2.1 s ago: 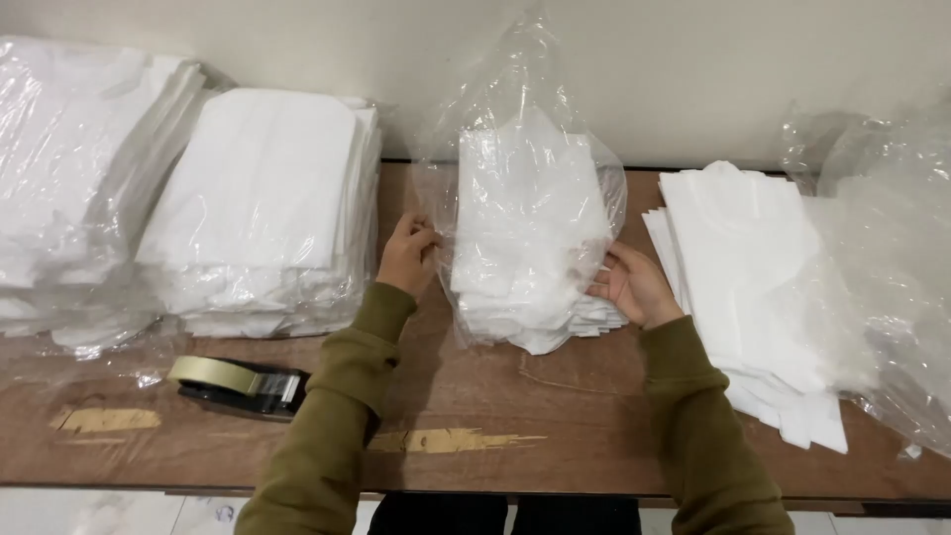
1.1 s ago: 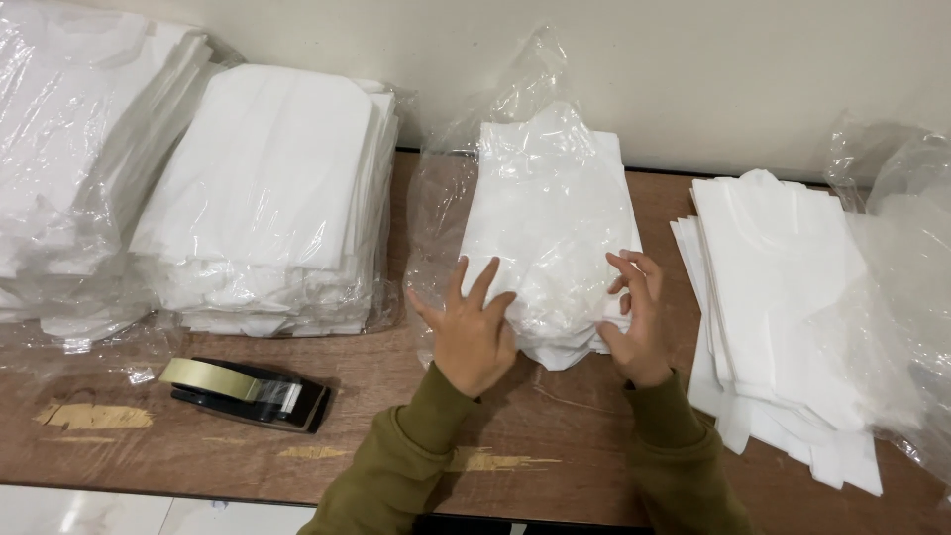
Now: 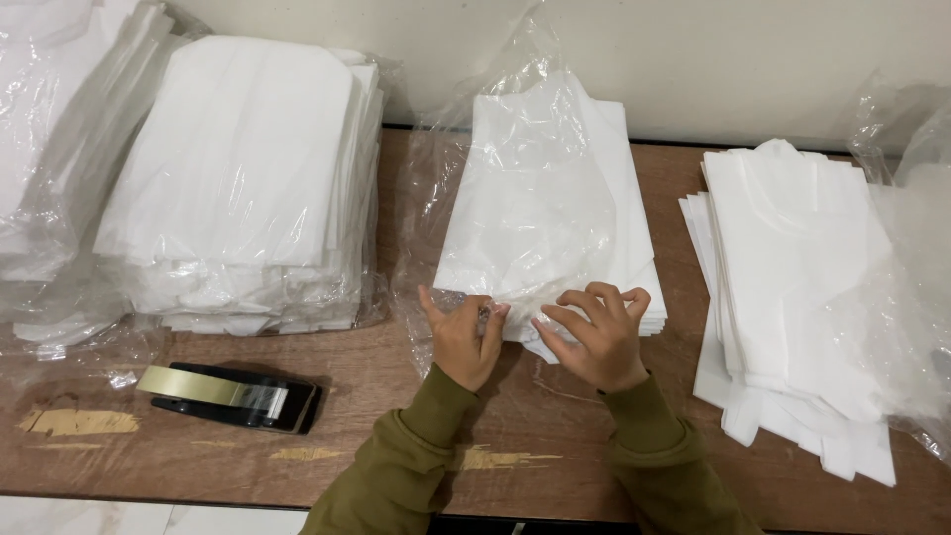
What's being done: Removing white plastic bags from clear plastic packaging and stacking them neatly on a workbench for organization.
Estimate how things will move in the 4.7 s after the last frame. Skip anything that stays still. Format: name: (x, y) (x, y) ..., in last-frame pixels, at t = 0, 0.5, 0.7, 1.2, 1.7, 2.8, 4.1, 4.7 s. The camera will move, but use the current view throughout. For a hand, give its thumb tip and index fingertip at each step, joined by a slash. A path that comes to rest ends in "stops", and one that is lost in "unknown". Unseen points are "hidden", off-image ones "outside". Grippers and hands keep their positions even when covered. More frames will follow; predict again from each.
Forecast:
clear plastic packaging bag: (513, 190) (509, 191) (505, 189) (507, 190) (500, 191) (520, 190) (529, 252) (491, 208)
left hand: (504, 307)/(494, 307) (500, 299)/(481, 302) (506, 306)/(482, 303) (523, 322)/(495, 311) (506, 310)/(490, 307) (508, 312)/(485, 278) (438, 335)/(453, 289) (436, 350)/(463, 355)
right hand: (542, 317)/(543, 310) (564, 310)/(564, 314) (571, 313)/(579, 322) (548, 310)/(560, 308) (593, 291)/(589, 287) (609, 284)/(643, 261) (554, 351)/(545, 357) (453, 231)/(515, 92)

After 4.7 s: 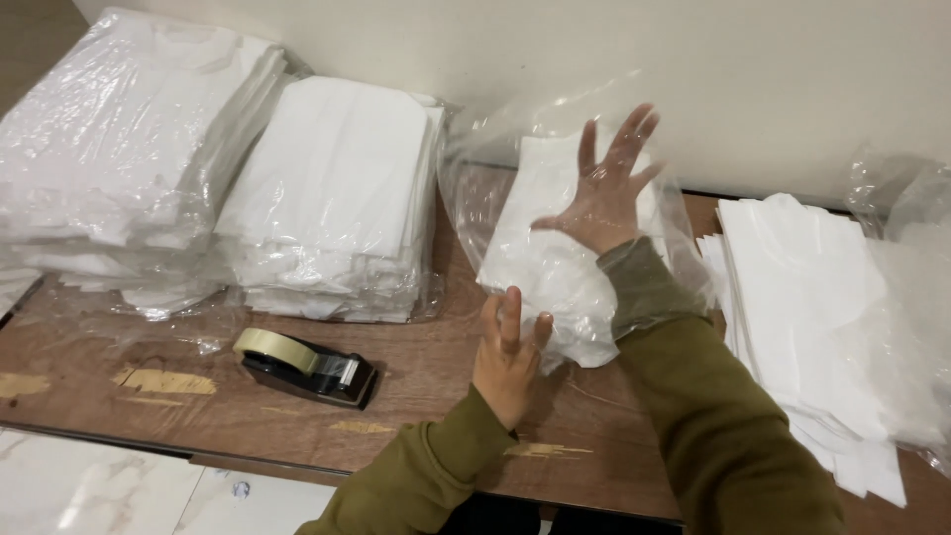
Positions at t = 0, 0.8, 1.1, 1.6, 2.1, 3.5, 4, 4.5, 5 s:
clear plastic packaging bag: (565, 208) (379, 150) (404, 159) (408, 166) (425, 151) (448, 152) (448, 159) (431, 154) (425, 160)
bunch of white handled bags: (572, 238) (572, 238) (572, 238) (572, 238) (572, 238) (622, 242) (620, 242) (626, 253) (633, 240)
left hand: (502, 329)/(543, 314) (375, 277)/(364, 232) (376, 275)/(368, 250) (430, 286)/(394, 268) (427, 248)/(399, 215) (461, 267)/(465, 253) (454, 278)/(461, 251) (447, 293)/(460, 251) (447, 294)/(453, 251)
right hand: (528, 228)/(591, 124) (424, 210)/(440, 153) (435, 265)/(435, 183) (421, 254)/(425, 188) (522, 286)/(511, 277) (719, 278)/(750, 280) (710, 314)/(718, 280) (713, 312)/(723, 276) (699, 293)/(719, 278)

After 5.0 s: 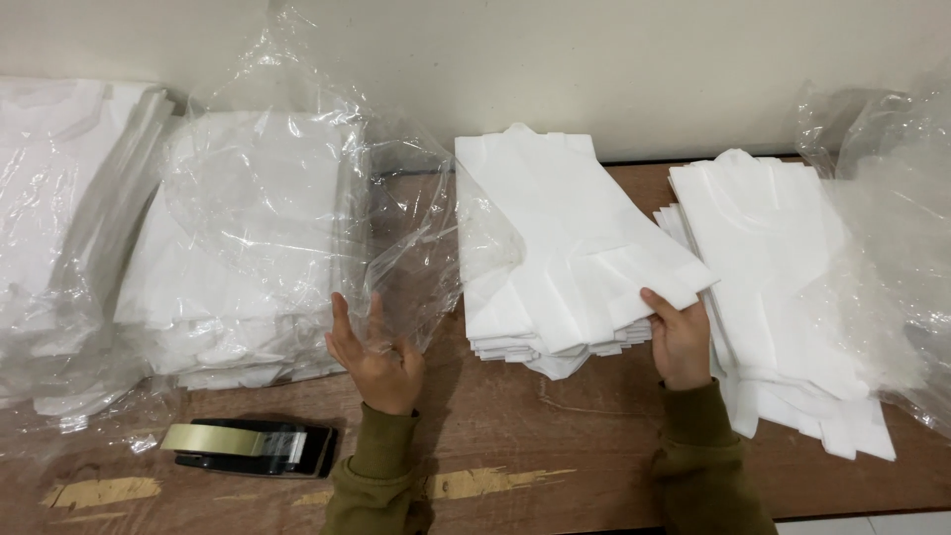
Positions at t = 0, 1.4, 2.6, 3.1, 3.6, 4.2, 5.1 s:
clear plastic packaging bag: (327, 201) (320, 207) (315, 208) (323, 221) (323, 240) (330, 278) (302, 288)
bunch of white handled bags: (580, 238) (608, 249) (697, 287) (657, 332) (613, 383) (586, 381) (477, 350)
left hand: (385, 341)/(379, 295) (392, 343)/(386, 297) (394, 329)/(393, 320) (428, 318)/(406, 336) (393, 363)/(408, 273) (388, 435)/(455, 331) (387, 403)/(417, 326)
right hand: (654, 288)/(673, 265) (653, 305)/(680, 289) (752, 388)/(774, 362) unknown

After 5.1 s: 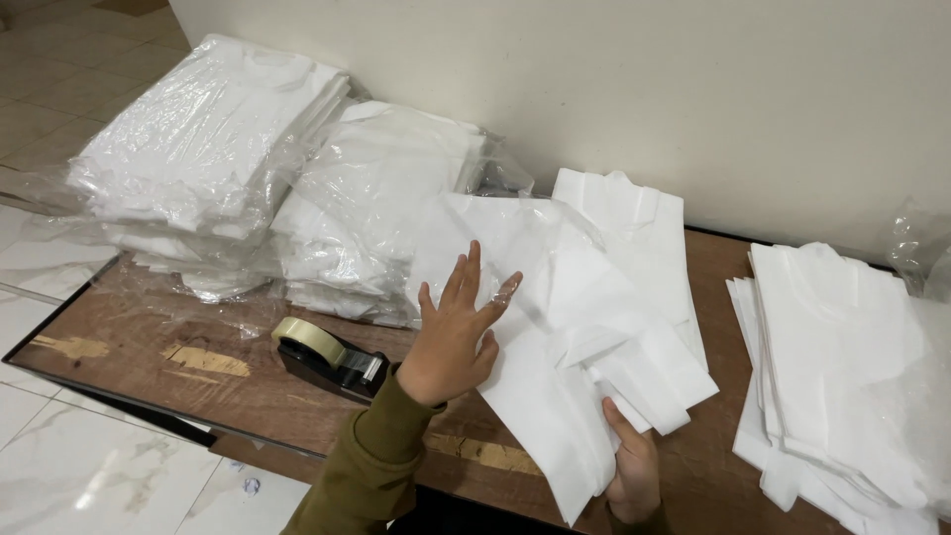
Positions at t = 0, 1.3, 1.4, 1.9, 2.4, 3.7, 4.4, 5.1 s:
clear plastic packaging bag: (446, 223) (442, 234) (442, 239) (478, 258) (469, 245) (392, 196) (408, 201) (405, 201)
bunch of white handled bags: (550, 327) (515, 329) (517, 326) (552, 319) (537, 294) (406, 202) (421, 207) (410, 203)
left hand: (475, 336)/(522, 276) (570, 313)/(588, 265) (598, 325)/(613, 280) (504, 333)/(441, 294) (455, 317)/(399, 275) (416, 329)/(345, 267) (400, 291)/(419, 285) (369, 305)/(388, 231)
right hand: (609, 401)/(615, 370) (570, 413)/(572, 381) (573, 414)/(576, 383) (577, 395)/(556, 379) (562, 344)/(552, 320) (430, 248)/(445, 248) (465, 268)/(475, 285) (452, 288)/(497, 233)

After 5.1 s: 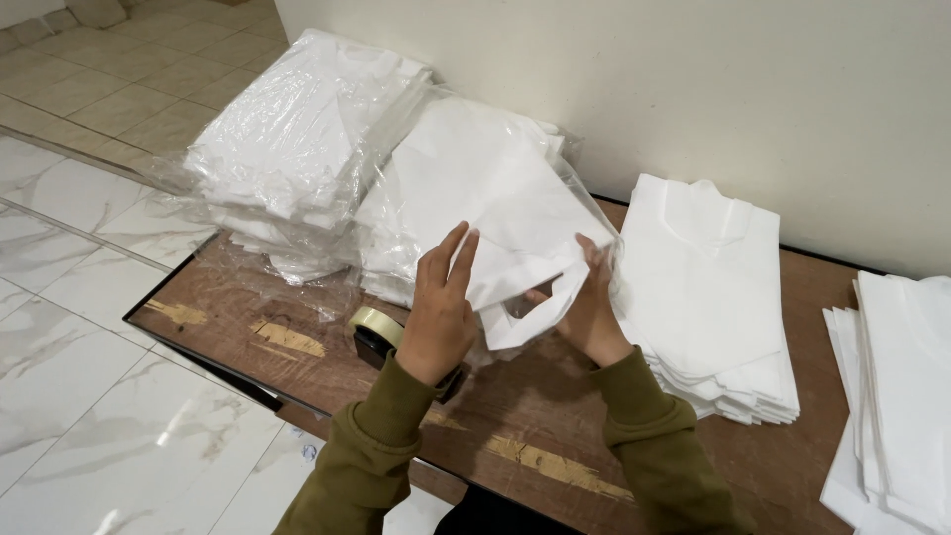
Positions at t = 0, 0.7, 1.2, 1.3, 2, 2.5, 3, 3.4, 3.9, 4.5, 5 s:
clear plastic packaging bag: (483, 201) (480, 214) (463, 209) (463, 207) (457, 202) (457, 196) (469, 203) (479, 223) stops
bunch of white handled bags: (493, 205) (481, 204) (451, 187) (448, 185) (444, 180) (455, 174) (486, 196) stops
bunch of white handled bags: (703, 285) (703, 285) (703, 285) (703, 285) (703, 285) (703, 285) (703, 285) (700, 281) (746, 306) (776, 399) (685, 458)
left hand: (447, 304)/(475, 234) (438, 308)/(451, 225) (454, 326)/(468, 260) (452, 329)/(468, 266) (458, 335)/(493, 300) (466, 330)/(486, 310) (538, 353)/(542, 349) (668, 376)/(676, 338) (664, 355)/(660, 339) (642, 342)/(637, 331) (587, 425)/(579, 393)
right hand: (526, 293)/(576, 239) (557, 259)/(547, 261) (542, 237)/(556, 242) (535, 231)/(551, 232) (525, 232)/(547, 212) (542, 245)/(552, 216) (643, 318)/(633, 308) (746, 330)/(791, 347) (840, 362)/(874, 346) (889, 478)/(911, 463) outside/(858, 518)

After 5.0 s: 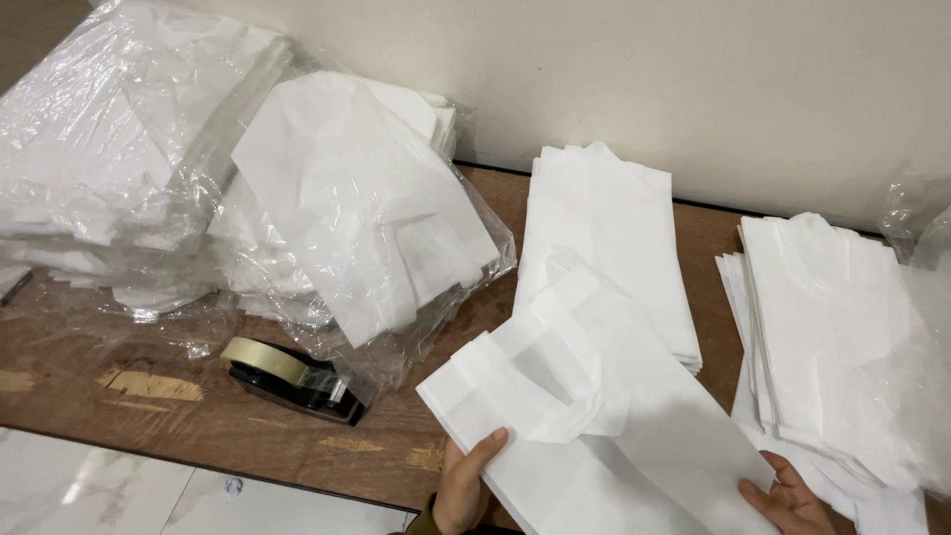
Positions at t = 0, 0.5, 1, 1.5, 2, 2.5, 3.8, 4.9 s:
clear plastic packaging bag: (364, 220) (364, 220) (364, 220) (364, 220) (364, 220) (364, 220) (460, 214) (864, 326)
bunch of white handled bags: (361, 205) (361, 205) (361, 205) (361, 205) (361, 205) (361, 205) (435, 211) (884, 320)
bunch of white handled bags: (602, 431) (556, 430) (513, 415) (475, 386) (437, 337) (393, 286) (493, 237) (862, 329)
left hand: (495, 431)/(488, 392) (444, 445)/(434, 412) (414, 410)/(402, 370) (374, 393)/(369, 358) (358, 370)/(355, 340) (391, 390)/(384, 363) (560, 311)/(589, 278) (800, 412)/(871, 379)
right hand: (742, 488)/(754, 454) (680, 459)/(678, 429) (631, 429)/(632, 403) (587, 406)/(594, 369) (547, 372)/(560, 340) (489, 297)/(497, 280) (527, 277)/(527, 272) (861, 406)/(930, 481)

